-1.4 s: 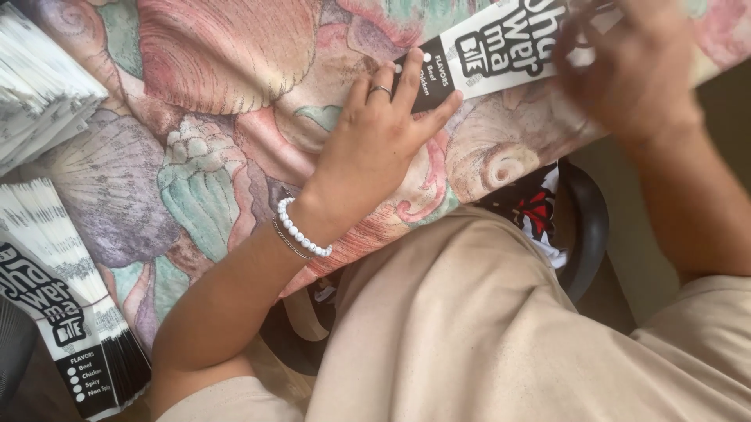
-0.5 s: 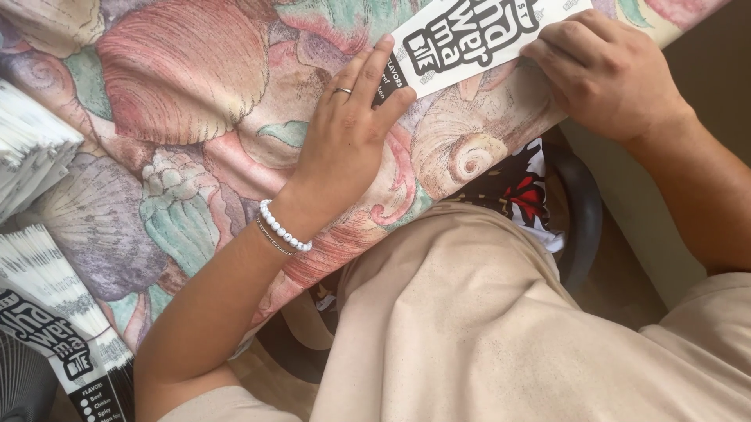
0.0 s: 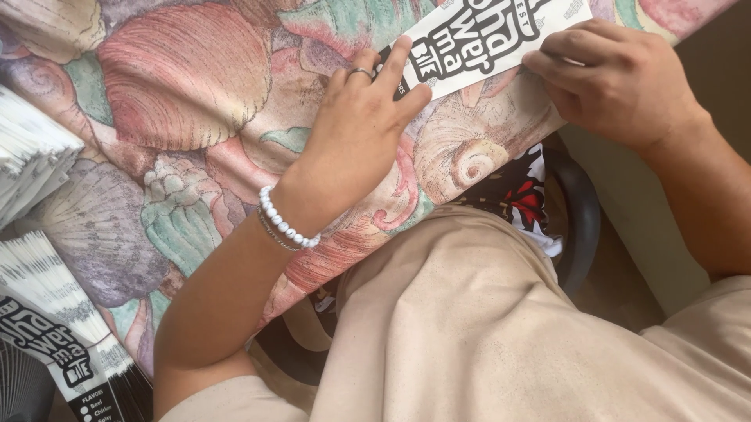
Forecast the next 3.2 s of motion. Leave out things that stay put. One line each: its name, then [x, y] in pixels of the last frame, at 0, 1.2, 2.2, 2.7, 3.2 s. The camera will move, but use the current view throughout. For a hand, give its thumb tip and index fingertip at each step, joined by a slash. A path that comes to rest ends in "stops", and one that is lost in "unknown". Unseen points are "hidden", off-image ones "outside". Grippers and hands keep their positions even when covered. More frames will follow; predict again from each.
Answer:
printed shawarma paper wrapper: [479, 42] [481, 33] [484, 35] [483, 26] outside
left hand: [386, 113]/[419, 102] [396, 122]/[449, 84] [392, 85]/[419, 61] [416, 58]/[403, 41] [469, 20]/[461, 20]
right hand: [548, 56]/[532, 63] outside/[614, 22] unknown

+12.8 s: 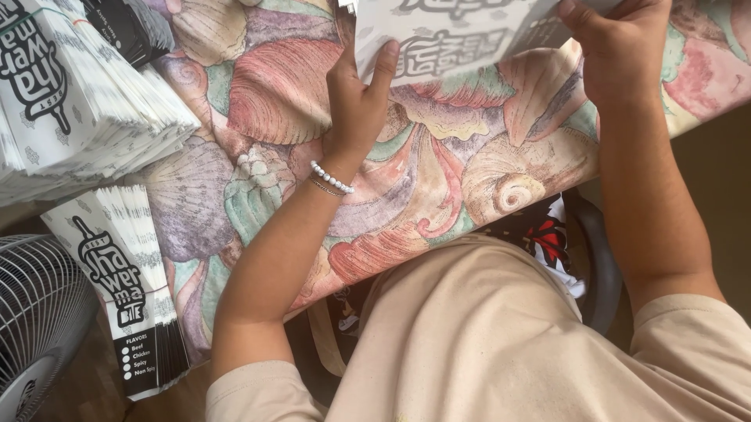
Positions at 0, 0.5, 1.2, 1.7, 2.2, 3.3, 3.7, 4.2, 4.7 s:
printed shawarma paper wrapper: [464, 29] [461, 21] [458, 132] [461, 137] [458, 139] [459, 131] [458, 135] [469, 141] [464, 140]
left hand: [393, 51]/[397, 42] [391, 52]/[400, 43] [373, 74]/[362, 44] [364, 72]/[371, 68] [364, 73]/[363, 75] [364, 72]/[364, 78] [330, 60]/[330, 74] [384, 104]/[396, 73] [377, 107]/[391, 73]

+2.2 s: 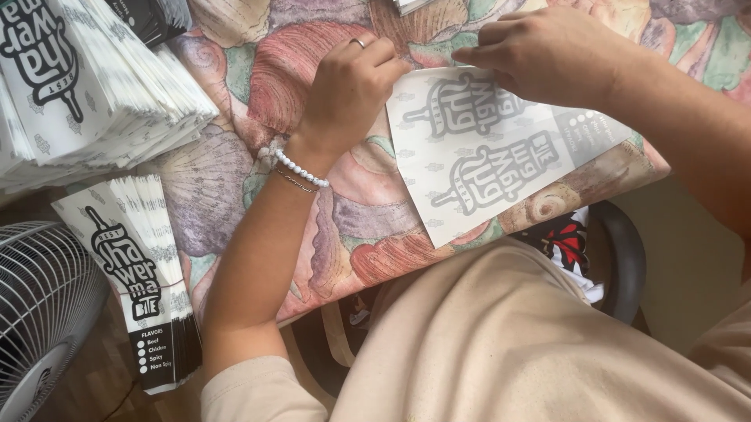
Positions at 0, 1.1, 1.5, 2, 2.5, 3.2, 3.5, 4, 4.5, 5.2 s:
left hand: [404, 66]/[402, 68] [405, 65]/[404, 73] [370, 51]/[369, 67] [422, 101]/[437, 68] [414, 104]/[433, 67] [415, 100]/[458, 76] [423, 116]/[467, 73] [424, 112]/[468, 71] [425, 113]/[475, 76] [472, 105]/[521, 70]
right hand: [485, 73]/[459, 56] [489, 65]/[429, 66] [490, 66]/[424, 63] [509, 71]/[481, 73] [583, 53]/[537, 53] [563, 73]/[502, 74] [563, 76]/[525, 72] [595, 68]/[572, 70] [586, 67]/[578, 76] [585, 71]/[548, 75]

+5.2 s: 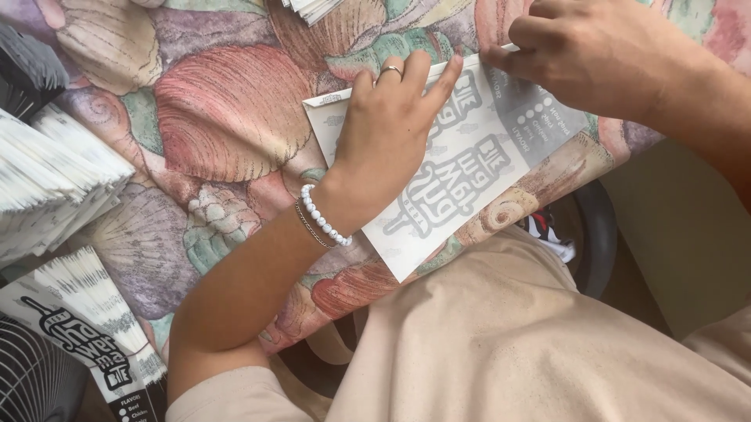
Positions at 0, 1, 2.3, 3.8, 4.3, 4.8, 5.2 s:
printed shawarma paper wrapper: [452, 155] [449, 147] [448, 131] [510, 38] [500, 104] [448, 92] [475, 93]
left hand: [410, 107]/[458, 59] [398, 93]/[429, 57] [450, 108]/[428, 42] [422, 74]/[429, 55] [298, 134]/[322, 58] [337, 89]/[340, 80] [372, 147]/[377, 142]
right hand: [533, 45]/[492, 54] [515, 66]/[501, 57] outside [592, 18]/[613, 2] unknown

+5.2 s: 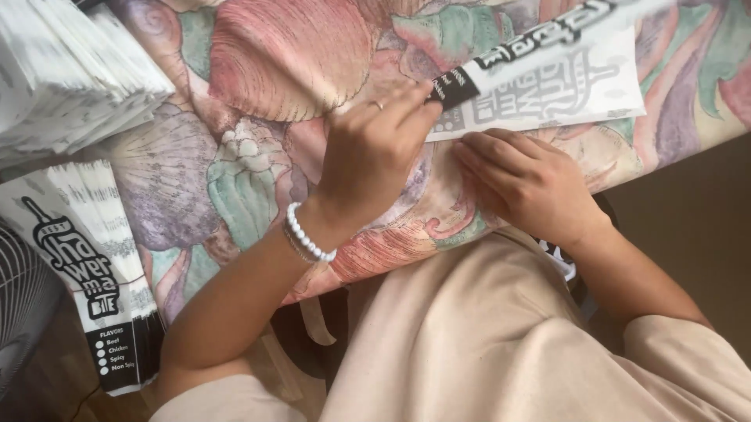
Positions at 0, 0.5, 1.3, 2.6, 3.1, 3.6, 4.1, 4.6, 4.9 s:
printed shawarma paper wrapper: [540, 73] [546, 93] [534, 82] [531, 90] [531, 89] [538, 87] [529, 88] stops
left hand: [429, 110]/[436, 106] [415, 134]/[422, 128] [415, 136]/[421, 132] [410, 138]/[419, 140] [407, 139]/[418, 139] [403, 135]/[420, 135] [397, 146]/[462, 130] [420, 142]/[465, 133] [426, 134]/[456, 137]
right hand: [465, 173]/[456, 148] [469, 138]/[462, 130] [475, 128]/[467, 127] [557, 118]/[535, 116] [521, 113]/[513, 113] [511, 67]/[482, 65] [583, 53]/[582, 82] [581, 114]/[564, 116] [584, 123]/[574, 119]

